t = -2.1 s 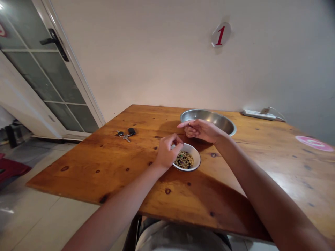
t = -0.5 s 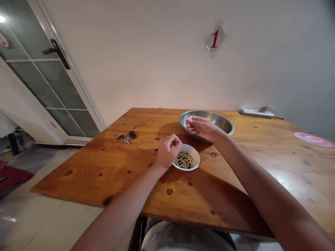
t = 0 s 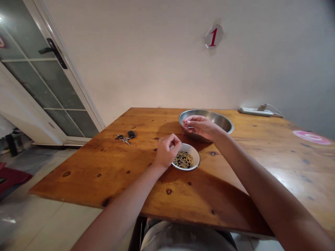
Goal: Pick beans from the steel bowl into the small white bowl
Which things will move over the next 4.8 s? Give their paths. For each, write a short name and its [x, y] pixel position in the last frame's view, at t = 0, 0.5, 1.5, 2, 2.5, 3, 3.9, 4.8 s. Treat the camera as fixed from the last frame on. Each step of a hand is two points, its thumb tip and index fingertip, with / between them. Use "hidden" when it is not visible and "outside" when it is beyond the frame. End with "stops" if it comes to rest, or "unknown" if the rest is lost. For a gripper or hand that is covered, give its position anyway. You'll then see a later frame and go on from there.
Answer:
pinch of beans: [185, 123] [185, 124] [184, 132] [183, 136] [181, 138] hidden hidden hidden
pinch of beans: hidden hidden hidden hidden hidden hidden [199, 128] [179, 136]
left hand: [180, 143]/[179, 146] [181, 143]/[179, 146] [181, 143]/[180, 146] [175, 137]/[177, 139] [179, 138]/[179, 141] [180, 140]/[181, 141] [180, 140]/[182, 137] [180, 136]/[169, 127]
right hand: [187, 124]/[185, 123] [187, 124]/[185, 123] [185, 131]/[185, 131] [183, 136]/[183, 136] [183, 143]/[180, 141] [198, 132]/[197, 133] [200, 132]/[197, 129] [182, 138]/[179, 137]

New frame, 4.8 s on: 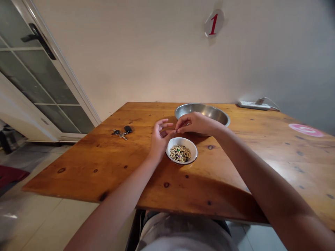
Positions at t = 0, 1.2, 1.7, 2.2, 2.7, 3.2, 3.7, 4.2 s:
pinch of beans: [176, 130] [183, 116] [185, 114] [185, 115] [184, 115] [183, 116] [182, 120] [180, 123]
left hand: [177, 130]/[166, 121] [177, 133]/[170, 125] [178, 133]/[170, 126] stops
right hand: [179, 132]/[177, 131] [187, 117]/[189, 112] [187, 119]/[189, 112] [186, 120]/[189, 113] [185, 120]/[188, 115] [185, 120]/[188, 115] [185, 123]/[180, 113] [182, 123]/[181, 124]

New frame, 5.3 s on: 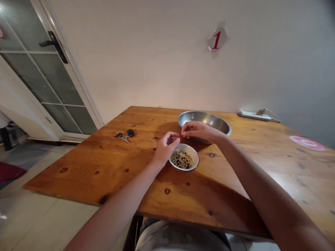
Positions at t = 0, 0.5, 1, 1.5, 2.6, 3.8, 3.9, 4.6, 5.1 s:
pinch of beans: hidden hidden hidden hidden [189, 129] [187, 130] [187, 130] [185, 133] [185, 134]
right hand: [183, 135]/[183, 134] [193, 127]/[193, 127] [199, 136]/[196, 138] [197, 135]/[195, 135] [190, 127]/[188, 128] [189, 130]/[189, 129] [189, 130]/[189, 129] [187, 134]/[187, 133] [187, 134]/[187, 133]

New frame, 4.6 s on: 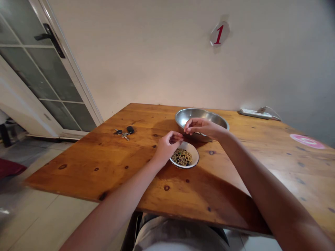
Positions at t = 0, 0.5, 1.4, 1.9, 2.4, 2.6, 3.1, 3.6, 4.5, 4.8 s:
pinch of beans: hidden hidden hidden hidden [188, 127] [189, 127] [188, 127] [188, 127] [185, 137] [184, 138]
right hand: [188, 131]/[187, 130] [187, 131]/[187, 130] [194, 130]/[195, 131] [195, 131]/[194, 132] [191, 129]/[188, 129] [192, 129]/[189, 128] [191, 128]/[188, 127] [190, 129]/[188, 128] [190, 131]/[189, 130] [190, 131]/[190, 130]

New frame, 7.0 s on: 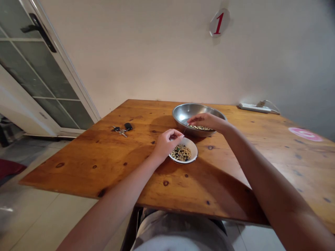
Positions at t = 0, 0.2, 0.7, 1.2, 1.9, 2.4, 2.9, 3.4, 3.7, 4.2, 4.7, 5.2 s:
pinch of beans: hidden [187, 119] [189, 117] [191, 120] [189, 123] [188, 122] [188, 122] [188, 121] [188, 122] [187, 123] [184, 126] [184, 131]
right hand: [191, 125]/[187, 124] [191, 124]/[186, 121] [195, 123]/[190, 118] [192, 122]/[192, 119] [190, 124]/[191, 121] [190, 125]/[189, 122] [190, 124]/[189, 121] [190, 123]/[189, 121] [189, 123]/[189, 121] [189, 123]/[189, 121] [188, 128]/[186, 125] [187, 131]/[185, 130]

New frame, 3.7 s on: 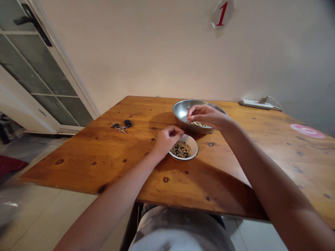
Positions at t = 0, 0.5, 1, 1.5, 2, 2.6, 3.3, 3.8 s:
pinch of beans: [188, 118] [188, 119] [184, 122] [184, 128] [183, 127] hidden hidden hidden
right hand: [190, 119]/[189, 117] [190, 120]/[189, 117] [188, 125]/[186, 122] [187, 127]/[185, 126] [186, 128]/[184, 127] [195, 125]/[193, 128] [189, 121]/[188, 118] [188, 122]/[184, 122]

